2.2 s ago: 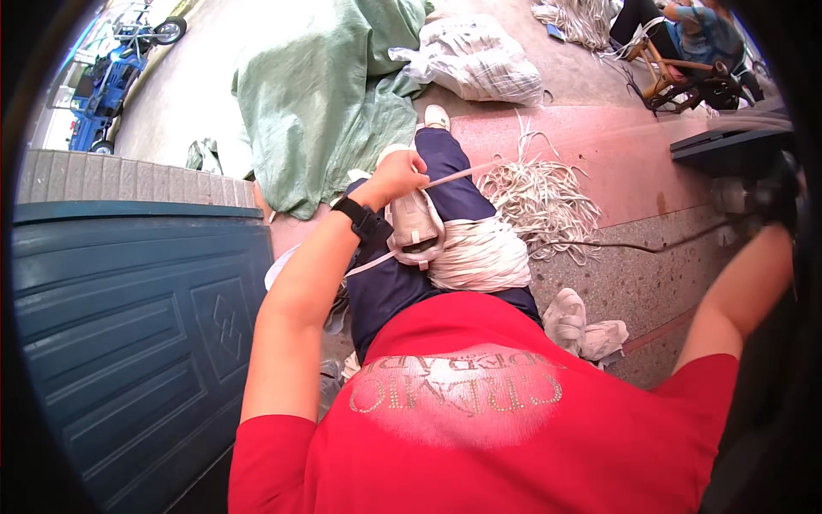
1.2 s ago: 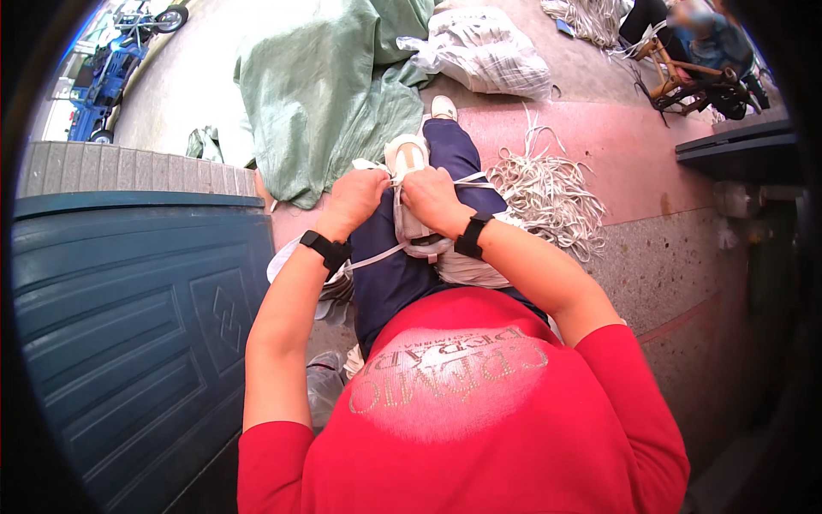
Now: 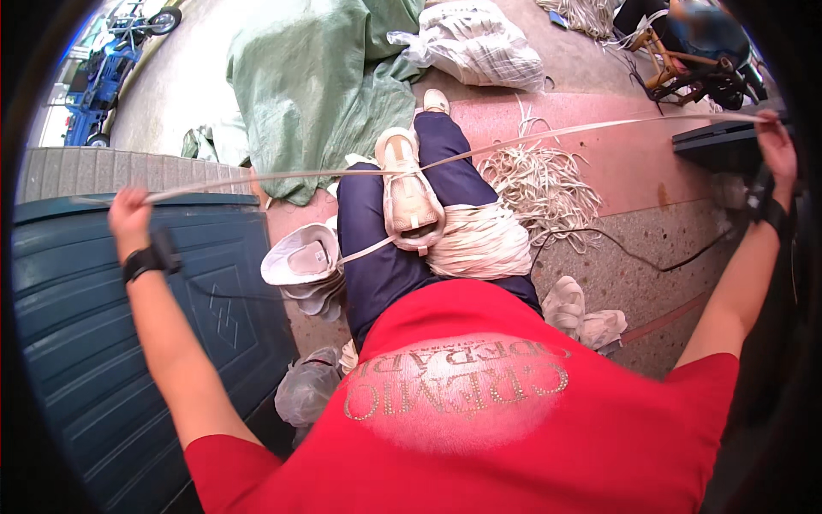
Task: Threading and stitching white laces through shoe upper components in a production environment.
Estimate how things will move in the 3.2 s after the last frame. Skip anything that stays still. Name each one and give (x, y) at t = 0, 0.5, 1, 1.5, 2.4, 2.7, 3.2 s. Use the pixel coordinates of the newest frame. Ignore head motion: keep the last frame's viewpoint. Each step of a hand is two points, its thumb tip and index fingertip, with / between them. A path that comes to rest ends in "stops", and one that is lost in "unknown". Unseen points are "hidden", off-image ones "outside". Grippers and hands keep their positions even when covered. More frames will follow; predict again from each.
left hand: (130, 183)/(125, 196) (292, 172)/(288, 178) (373, 189)/(376, 194) (371, 190)/(369, 192) (390, 196)/(379, 191) (400, 178)/(395, 172) (401, 152)/(397, 147)

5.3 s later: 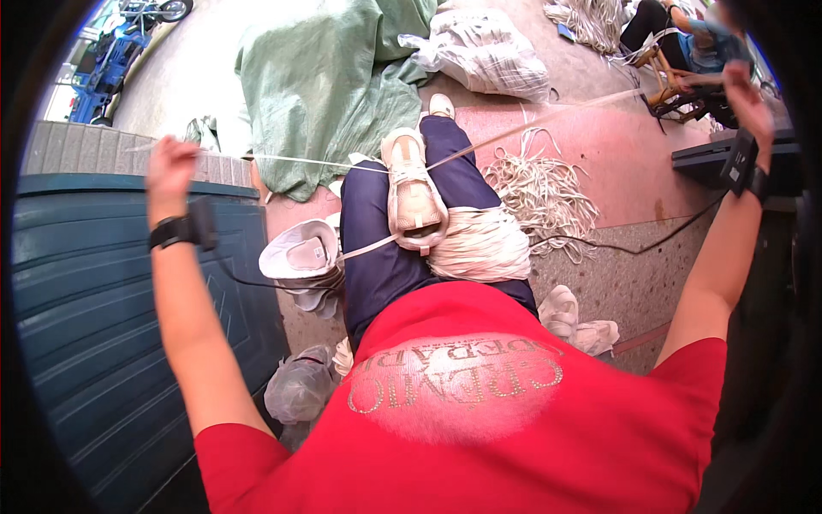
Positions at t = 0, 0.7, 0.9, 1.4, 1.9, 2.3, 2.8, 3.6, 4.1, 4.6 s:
left hand: (173, 136)/(168, 152) (378, 194)/(381, 199) (382, 187)/(382, 187) (380, 195)/(377, 198) (382, 192)/(380, 192) (384, 191)/(382, 193) (388, 191)/(379, 193) (407, 188)/(403, 184) (414, 163)/(409, 157) (381, 165)/(384, 163)
right hand: (743, 91)/(746, 96) (445, 184)/(449, 187) (444, 185)/(443, 182) (437, 182)/(438, 180) (433, 185)/(441, 184) (432, 183)/(439, 184) (433, 189)/(441, 186) (432, 188)/(431, 188) (435, 174)/(433, 168) unknown

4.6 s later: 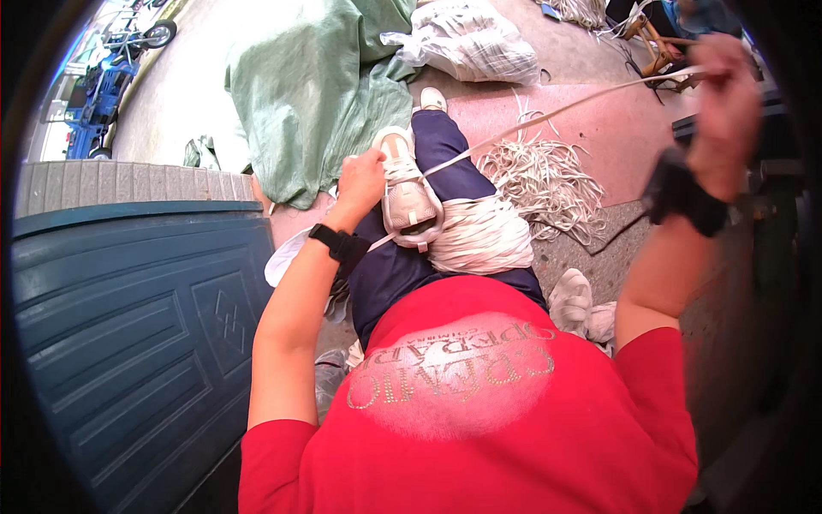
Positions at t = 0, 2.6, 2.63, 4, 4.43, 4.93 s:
left hand: (376, 164)/(379, 161) (166, 185)/(170, 194) (187, 183)/(191, 189) (396, 191)/(395, 186) (391, 188)/(382, 187) (381, 178)/(385, 175)

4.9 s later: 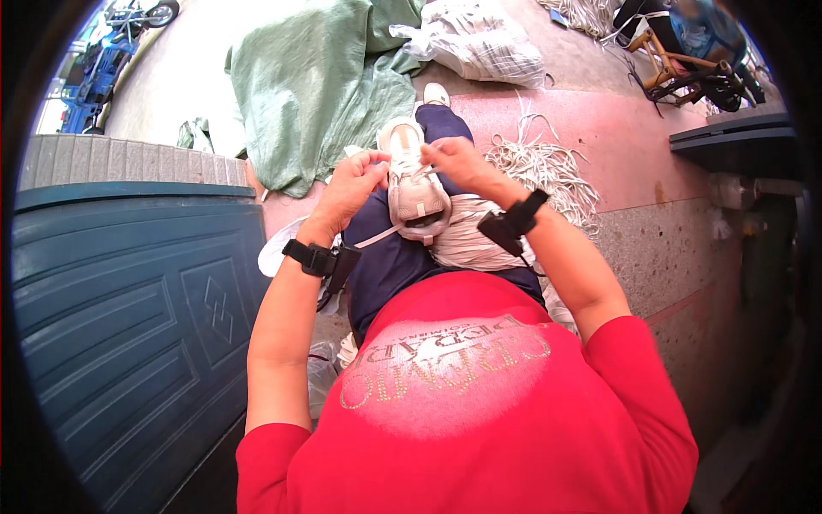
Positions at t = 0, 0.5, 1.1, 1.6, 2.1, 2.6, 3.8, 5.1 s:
left hand: (388, 169)/(391, 167) (398, 182)/(396, 184) (400, 179)/(394, 182) (406, 173)/(406, 167) (413, 177)/(406, 175) (411, 170)/(405, 170) (269, 169)/(271, 172) (415, 176)/(416, 171)
right hand: (417, 157)/(419, 166) (424, 147)/(422, 162) (420, 148)/(419, 161) (415, 147)/(417, 158) (390, 133)/(386, 103) (428, 179)/(427, 173) (483, 146)/(481, 135) (433, 169)/(427, 153)

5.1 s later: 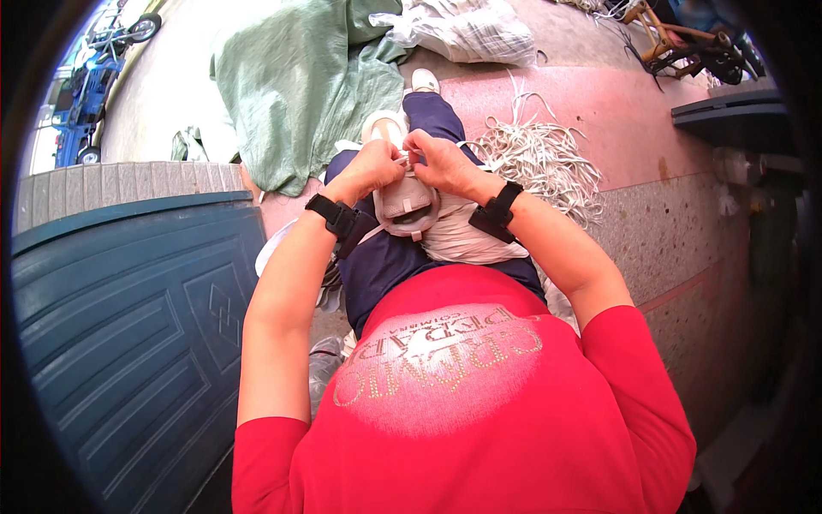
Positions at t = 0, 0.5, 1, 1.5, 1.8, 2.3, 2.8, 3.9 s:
left hand: (402, 170)/(404, 164) (400, 161)/(397, 155) (400, 165)/(398, 162) (399, 159)/(393, 154) (377, 160)/(374, 157) (345, 185)/(343, 184) (371, 170)/(370, 170) (391, 178)/(387, 183)
right hand: (419, 162)/(411, 145) (404, 157)/(402, 145) (408, 161)/(406, 152) (400, 159)/(398, 154) (400, 162)/(397, 152) (410, 161)/(412, 152) (419, 166)/(431, 166) (411, 172)/(423, 166)

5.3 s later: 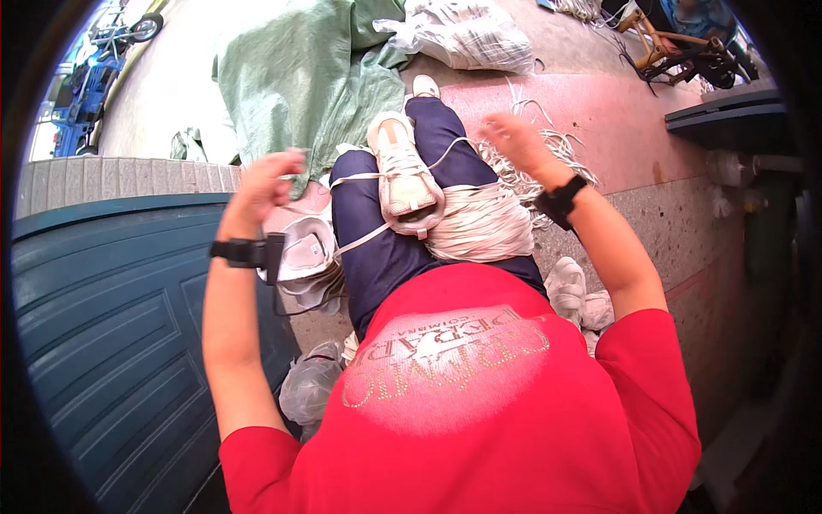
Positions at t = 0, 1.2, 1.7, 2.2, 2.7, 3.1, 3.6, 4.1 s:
white shoelace: (401, 163) (399, 164) (398, 164) (399, 166) (398, 166) (418, 163) (402, 151) (418, 169)
left hand: (291, 156)/(293, 163) (366, 189)/(364, 188) (377, 178)/(373, 179) (382, 181)/(377, 182) (385, 192)/(375, 190) (423, 147)/(420, 133) (401, 126)/(401, 119) (407, 140)/(399, 128)
right hand: (490, 131)/(492, 130) (437, 168)/(436, 168) (428, 173)/(431, 170) (427, 173)/(437, 171) (424, 183)/(434, 177) (427, 179)/(429, 179) (426, 178)/(422, 173) unknown

